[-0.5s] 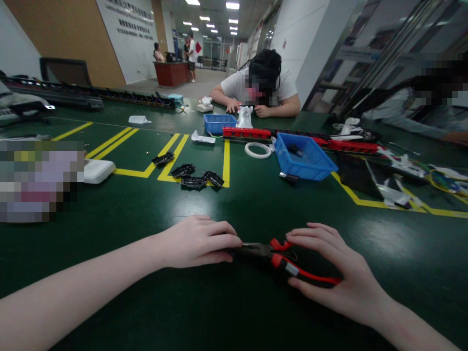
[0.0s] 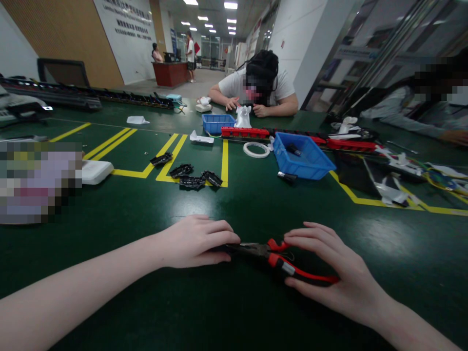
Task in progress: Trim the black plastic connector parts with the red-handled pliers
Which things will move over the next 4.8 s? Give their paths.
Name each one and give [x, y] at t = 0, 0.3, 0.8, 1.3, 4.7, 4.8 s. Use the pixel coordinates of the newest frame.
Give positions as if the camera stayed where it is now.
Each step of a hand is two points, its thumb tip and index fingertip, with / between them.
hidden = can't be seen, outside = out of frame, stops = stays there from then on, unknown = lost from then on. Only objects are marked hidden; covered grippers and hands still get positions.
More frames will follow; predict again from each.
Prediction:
red-handled needle-nose pliers: [274, 255] [273, 256] [275, 257] [274, 255] [290, 245] [289, 249]
left hand: [226, 258]/[239, 243] [226, 265]/[239, 243] [226, 261]/[241, 239] [226, 260]/[241, 237] [223, 276]/[225, 255] [223, 277]/[225, 254]
right hand: [289, 271]/[284, 242] [289, 272]/[283, 243] [293, 273]/[286, 242] [291, 269]/[286, 241] [306, 249]/[352, 198] [305, 258]/[362, 200]

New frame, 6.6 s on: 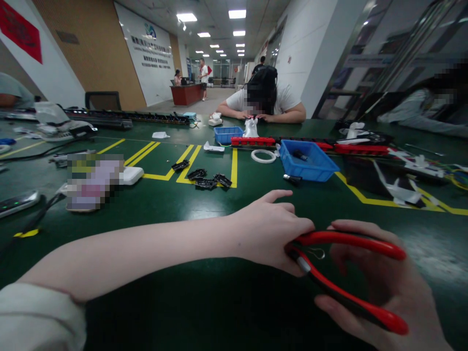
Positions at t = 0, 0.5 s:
left hand: [301, 273]/[301, 240] [260, 259]/[276, 218]
right hand: [310, 281]/[333, 226] [311, 277]/[318, 242]

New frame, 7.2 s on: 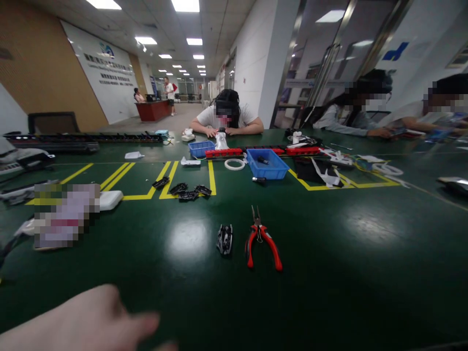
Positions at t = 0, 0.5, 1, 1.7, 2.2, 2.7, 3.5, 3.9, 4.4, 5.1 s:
red-handled needle-nose pliers: [259, 232] [259, 232] [259, 232] [255, 230] [235, 254] [219, 256] [217, 259] hidden hidden [223, 224]
black plastic connector part: [225, 239] [225, 239] [226, 239] [198, 241] [200, 246] [201, 246] [206, 246] stops

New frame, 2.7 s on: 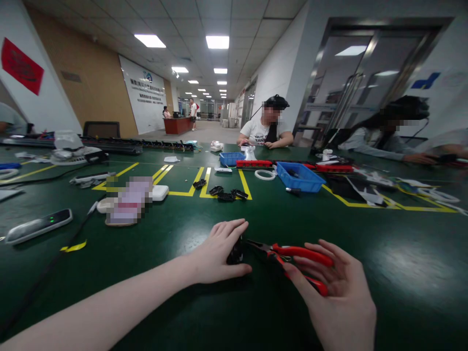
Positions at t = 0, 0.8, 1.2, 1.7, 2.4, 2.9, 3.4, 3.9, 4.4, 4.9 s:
red-handled needle-nose pliers: [281, 253] [282, 255] hidden hidden [270, 228] [264, 226] [262, 223] [256, 233] [257, 234] [258, 228]
black plastic connector part: [236, 253] [238, 254] [239, 255] [239, 255] [239, 255] [237, 261] [229, 255] [229, 252] [227, 251] [219, 248]
left hand: [251, 271]/[253, 224] [279, 269]/[291, 243] unknown

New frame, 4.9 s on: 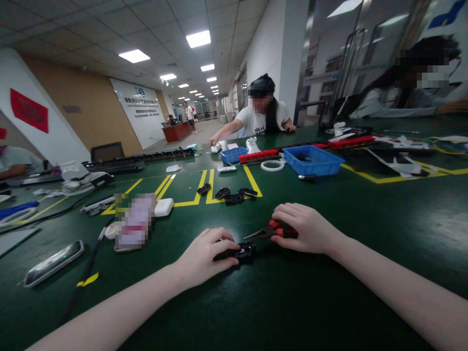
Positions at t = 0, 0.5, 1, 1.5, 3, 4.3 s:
red-handled needle-nose pliers: [274, 230] [272, 234] [270, 236] stops
right hand: [272, 235]/[273, 224] [271, 240]/[275, 230] [272, 229]/[273, 230] [274, 227]/[273, 230] [270, 245]/[273, 233] [270, 243]/[270, 230]

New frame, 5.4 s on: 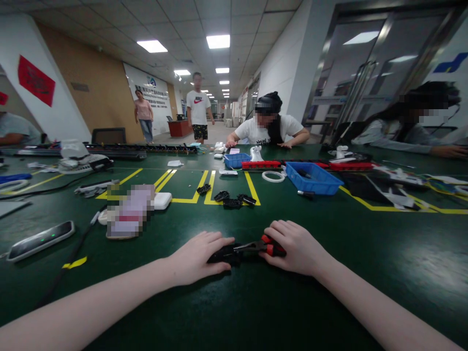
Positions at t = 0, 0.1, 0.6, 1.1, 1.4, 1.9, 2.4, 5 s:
red-handled needle-nose pliers: [265, 247] [265, 246] [262, 247] [263, 249] [263, 250] [264, 250] [263, 248] [276, 248]
black plastic connector part: [226, 255] [226, 256] [222, 254] [222, 255] [222, 257] [223, 259] [225, 257] [234, 248]
left hand: [229, 266]/[236, 241] [229, 268]/[236, 242] [228, 266]/[233, 243] [227, 267]/[234, 248] [228, 270]/[235, 249] [229, 271]/[236, 250] [229, 266]/[236, 251] [213, 254]/[224, 244]
right hand: [263, 252]/[265, 238] [264, 251]/[265, 239] [267, 251]/[264, 240] [268, 252]/[261, 238] [266, 254]/[264, 243] [266, 255]/[262, 243] [266, 255]/[265, 247] [280, 255]/[267, 241]

